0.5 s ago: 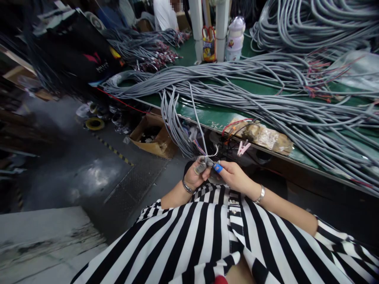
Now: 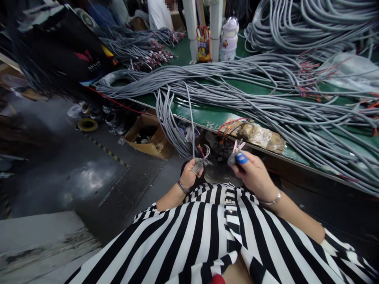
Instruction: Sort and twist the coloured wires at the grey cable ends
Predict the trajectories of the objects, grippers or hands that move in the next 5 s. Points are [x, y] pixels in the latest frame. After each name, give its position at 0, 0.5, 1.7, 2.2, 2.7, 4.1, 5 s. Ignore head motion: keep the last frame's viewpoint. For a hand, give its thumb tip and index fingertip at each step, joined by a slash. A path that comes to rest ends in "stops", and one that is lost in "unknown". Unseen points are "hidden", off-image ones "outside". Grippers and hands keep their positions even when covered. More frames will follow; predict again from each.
grey cable with coloured wire ends: [194, 140] [193, 145] [191, 145] [191, 143] [185, 145] stops
left hand: [202, 163]/[203, 165] [209, 174]/[210, 169] [212, 169]/[211, 167] [211, 167]/[209, 164] [209, 163]/[207, 161] [208, 162]/[207, 160] [216, 173]/[218, 170]
right hand: [237, 156]/[230, 165] [226, 163]/[224, 165] [224, 165]/[224, 161] [221, 176]/[220, 174] [231, 162]/[229, 159] [229, 167]/[228, 171] [223, 166]/[225, 168]

